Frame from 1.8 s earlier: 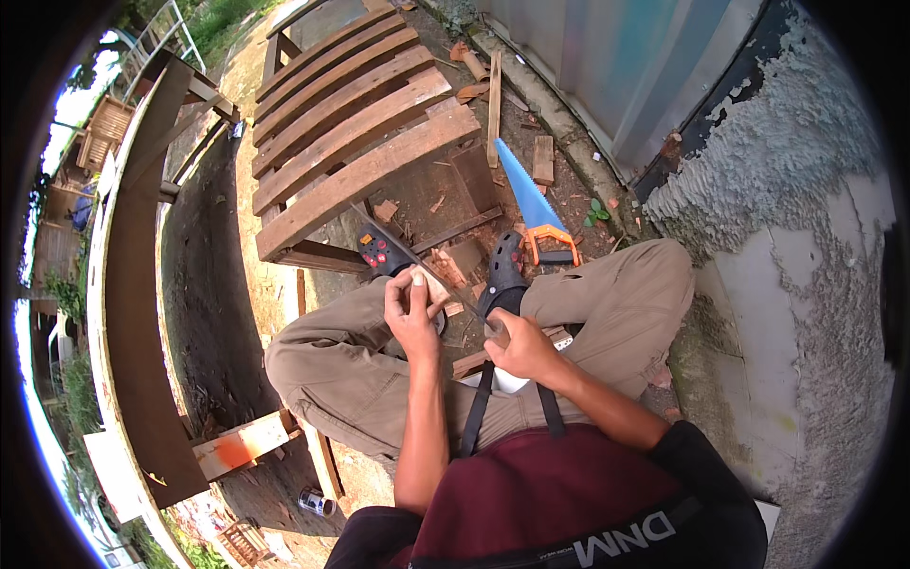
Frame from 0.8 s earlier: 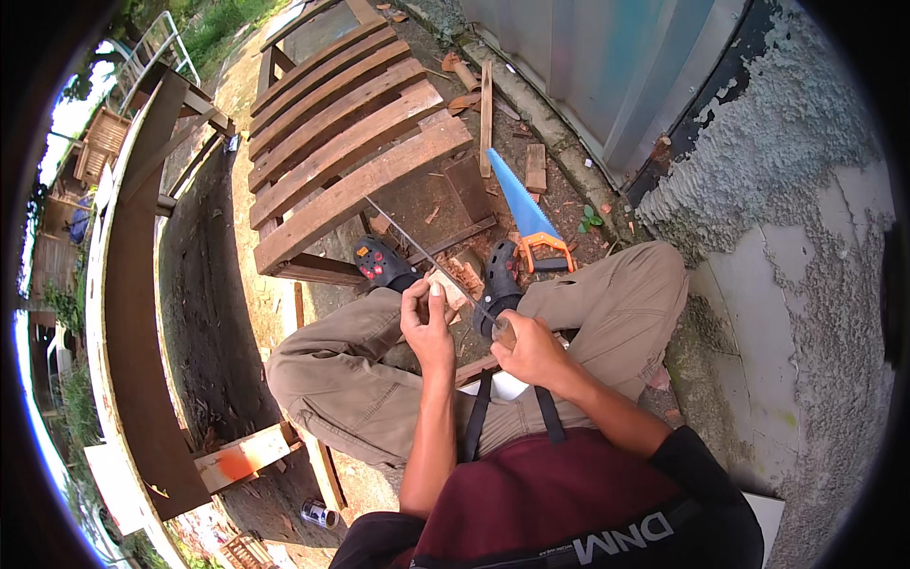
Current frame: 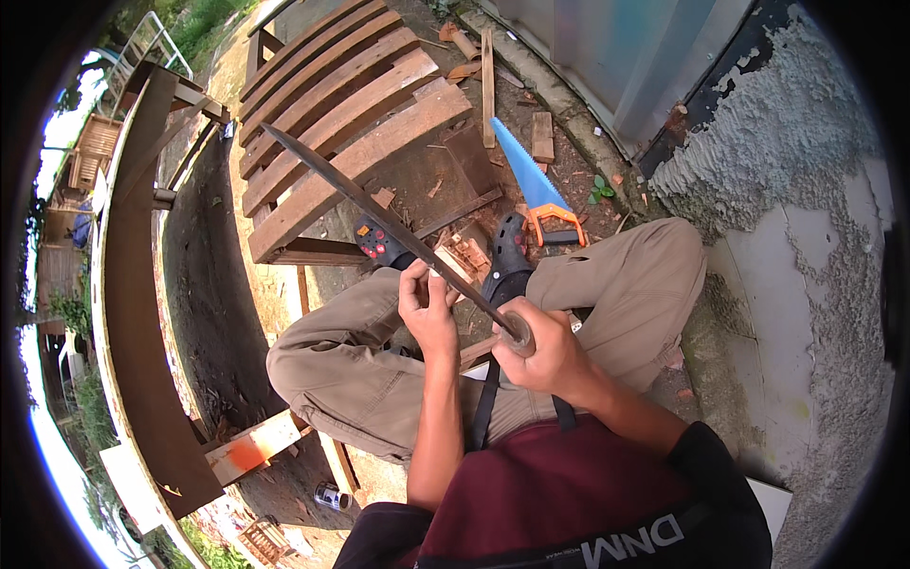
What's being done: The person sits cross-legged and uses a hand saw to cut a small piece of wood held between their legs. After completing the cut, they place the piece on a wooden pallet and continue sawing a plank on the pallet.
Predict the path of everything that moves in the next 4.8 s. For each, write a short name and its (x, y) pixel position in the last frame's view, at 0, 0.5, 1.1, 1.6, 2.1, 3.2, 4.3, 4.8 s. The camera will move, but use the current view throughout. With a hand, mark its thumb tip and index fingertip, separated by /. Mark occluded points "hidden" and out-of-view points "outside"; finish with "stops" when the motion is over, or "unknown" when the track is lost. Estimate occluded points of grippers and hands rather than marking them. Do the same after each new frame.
machete with wooden handle: (402, 236) (395, 240) (419, 262) (435, 247) (435, 250) (374, 251) (462, 268) (485, 312)
notched wooden beam: (464, 256) (459, 256) (454, 257) (460, 249) (461, 254) (446, 260) (419, 267) (413, 267)
left hand: (434, 270)/(430, 262) (423, 278)/(424, 273) (413, 277)/(415, 274) (426, 270)/(428, 266) (429, 265)/(428, 261) (396, 292)/(397, 289) (361, 302)/(364, 289) (349, 305)/(355, 291)
right hand: (501, 343)/(499, 321) (496, 346)/(499, 324) (492, 336)/(500, 316) (505, 329)/(511, 307) (505, 321)/(508, 301) (481, 348)/(484, 321) (524, 330)/(535, 304) (563, 348)/(572, 307)

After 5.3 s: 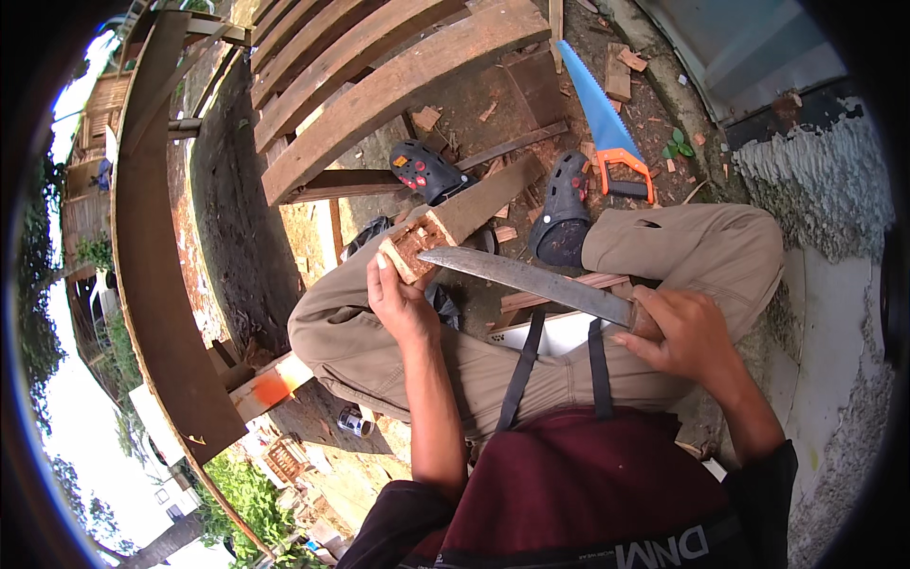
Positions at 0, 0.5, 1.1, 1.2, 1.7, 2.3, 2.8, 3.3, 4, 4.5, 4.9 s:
machete with wooden handle: (537, 282) (550, 273) (527, 230) (538, 214) (391, 278) (452, 258) (381, 289) (397, 295) (399, 295) (479, 255) (482, 251)
notched wooden beam: (458, 216) (460, 216) (460, 214) (462, 215) (478, 223) (479, 231) (477, 225) (480, 228) (476, 229) (482, 233) (483, 236)
left hand: (381, 261)/(388, 243) (383, 259)/(393, 242) (385, 252)/(398, 239) (388, 253)/(402, 242) (429, 260)/(423, 250) (425, 272)/(431, 265) (420, 269)/(428, 266) (426, 272)/(429, 267) (428, 269)/(432, 264) (429, 277)/(434, 273) (434, 277)/(440, 272)
right hand: (626, 341)/(640, 292) (632, 335)/(650, 282) (603, 329)/(600, 321) (590, 314)/(594, 304) (500, 350)/(518, 320) (529, 332)/(544, 306) (498, 350)/(517, 317) (518, 327)/(531, 303) (515, 353)/(531, 322) (552, 320)/(562, 299) (550, 326)/(562, 301)

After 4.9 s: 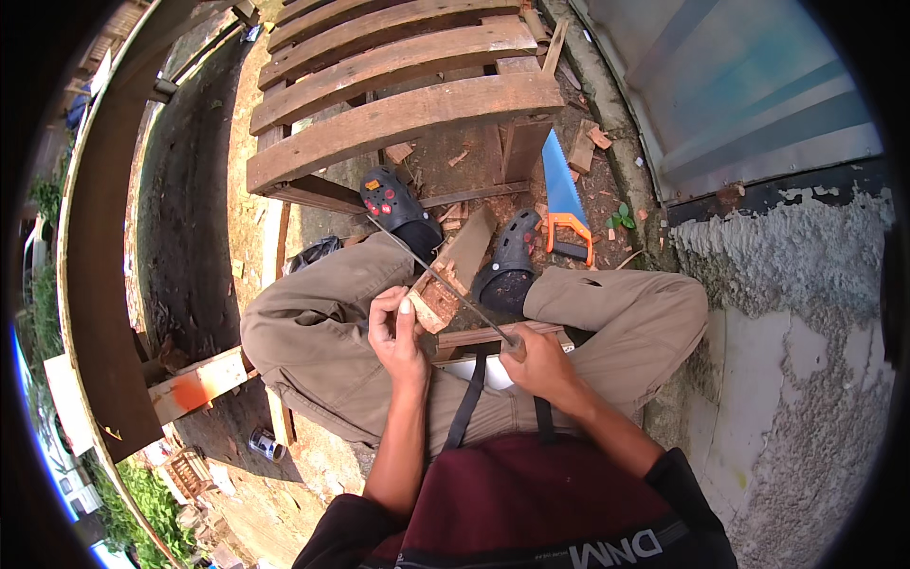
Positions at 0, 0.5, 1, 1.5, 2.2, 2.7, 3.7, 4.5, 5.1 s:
machete with wooden handle: (444, 284) (431, 285) (422, 268) (369, 297) (385, 360) (458, 267) (533, 236) (532, 233) (519, 220)
notched wooden beam: (452, 270) (451, 267) (447, 257) (444, 252) (454, 273) (441, 262) (339, 270) (389, 271) (438, 235)
left hand: (401, 301)/(405, 297) (395, 311)/(396, 310) (385, 292)/(390, 289) (378, 284)/(387, 278) (406, 317)/(407, 312) (394, 309)/(388, 286) (261, 297)/(243, 292) (370, 310)/(291, 273) (425, 248)/(389, 223)
right hand: (499, 359)/(512, 338) (499, 368)/(509, 346) (491, 349)/(504, 341) (477, 358)/(484, 339) (497, 390)/(505, 361) (514, 345)/(522, 334) (541, 326)/(550, 332) (529, 333)/(540, 339) (512, 321)/(525, 317)

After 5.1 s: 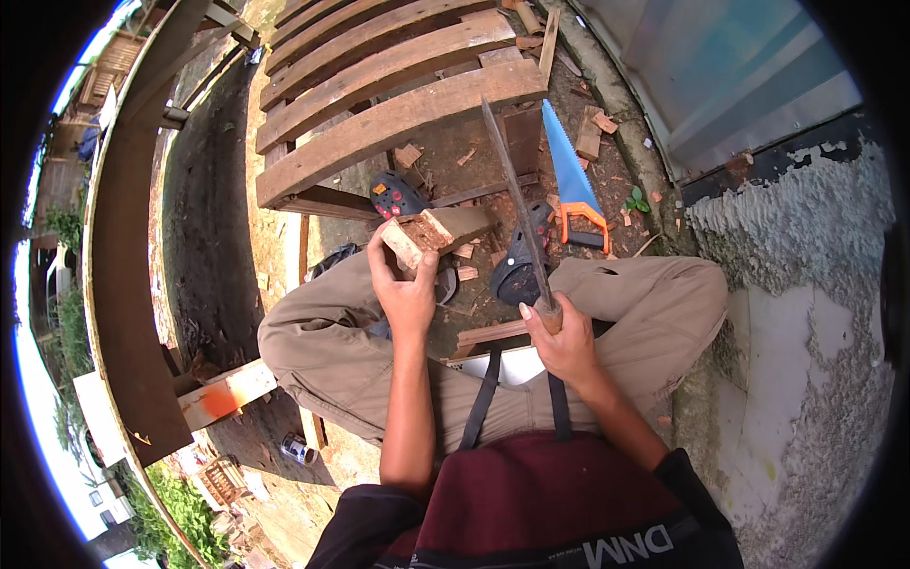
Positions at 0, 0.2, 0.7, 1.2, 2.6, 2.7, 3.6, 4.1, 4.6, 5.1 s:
machete with wooden handle: (520, 211) (427, 223) (384, 223) (411, 248) (377, 259) (385, 265) (349, 277) (417, 248) (423, 237) (389, 217)
notched wooden beam: (439, 232) (440, 236) (441, 239) (443, 241) (446, 244) (446, 245) (371, 269) (416, 250) (436, 258) (418, 252)
left hand: (427, 245)/(391, 224) (398, 250)/(392, 232) (400, 257)/(397, 240) (395, 257)/(395, 246) (396, 267)/(398, 256) (395, 269)/(399, 254) (310, 299)/(322, 270) (368, 264)/(376, 243) (396, 277)/(402, 257) (365, 278)/(373, 257)
right hand: (520, 312)/(535, 307) (473, 320)/(491, 307) (468, 328)/(481, 318) (472, 334)/(486, 314) (473, 345)/(484, 322) (475, 338)/(486, 316) (429, 345)/(436, 332) (467, 324)/(481, 324) (477, 331)/(487, 314) (461, 330)/(471, 323)

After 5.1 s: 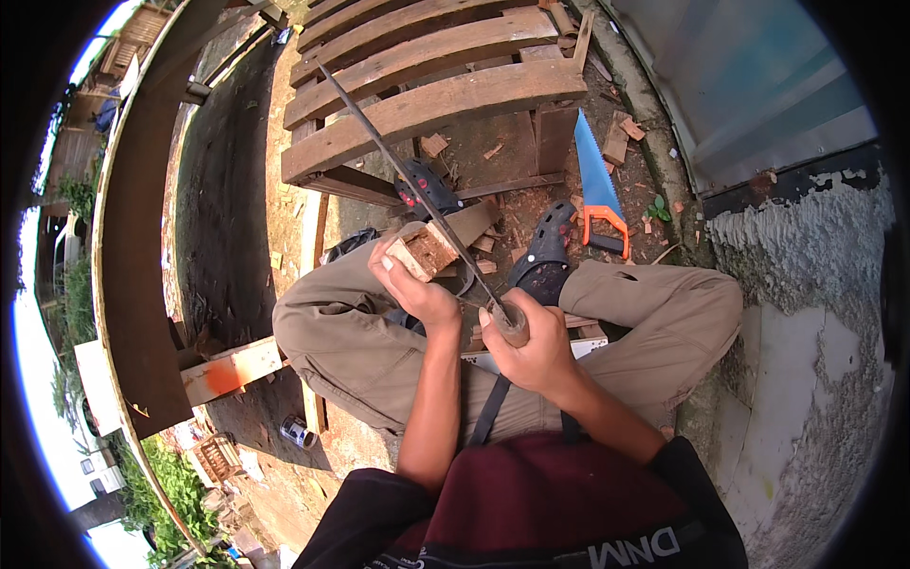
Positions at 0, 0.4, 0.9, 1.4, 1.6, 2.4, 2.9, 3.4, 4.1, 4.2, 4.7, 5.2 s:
machete with wooden handle: (422, 201) (408, 210) (407, 236) (433, 250) (389, 255) (409, 261) (379, 255) (498, 250) (641, 231) (519, 261) (505, 262) (549, 231)
notched wooden beam: (446, 239) (449, 233) (452, 236) (454, 242) (450, 244) (441, 247) (456, 246) (467, 250) (463, 245) (466, 241) (457, 242) (461, 249)
left hand: (390, 260)/(400, 239) (392, 260)/(399, 239) (390, 265)/(399, 247) (386, 275)/(396, 255) (401, 279)/(394, 261) (382, 276)/(388, 256) (406, 276)/(405, 259) (437, 268)/(439, 249) (445, 261)/(442, 245) (443, 261)/(441, 244) (428, 264)/(429, 248) (438, 268)/(436, 252)
right hand: (485, 321)/(496, 314) (481, 321)/(494, 311) (485, 338)/(492, 316) (488, 328)/(499, 316) (476, 343)/(485, 324) (485, 343)/(495, 326) (488, 348)/(499, 327) (517, 330)/(528, 331) (536, 336)/(544, 349) (527, 340)/(535, 346) stops

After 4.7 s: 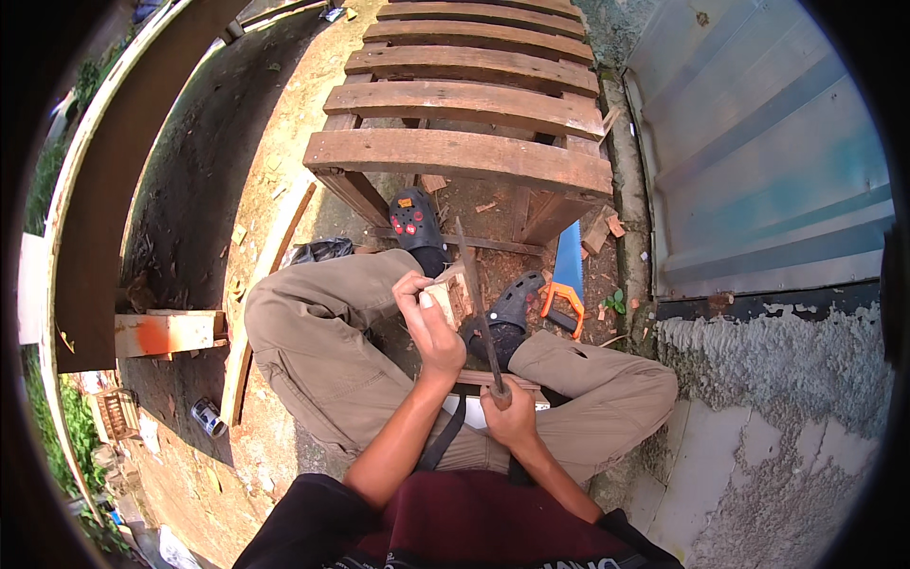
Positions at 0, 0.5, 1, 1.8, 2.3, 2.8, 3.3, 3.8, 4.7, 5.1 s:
machete with wooden handle: (481, 316) (537, 301) (598, 340) (590, 326) (467, 307) (475, 307) (508, 283) (472, 318) (455, 308) (452, 311)
left hand: (424, 299)/(426, 285) (433, 306)/(433, 291) (413, 298)/(414, 282) (427, 298)/(425, 284) (427, 301)/(427, 287) (416, 300)/(414, 286) (416, 302)/(417, 288) (405, 300)/(409, 283) (422, 306)/(424, 289) (415, 306)/(417, 287)

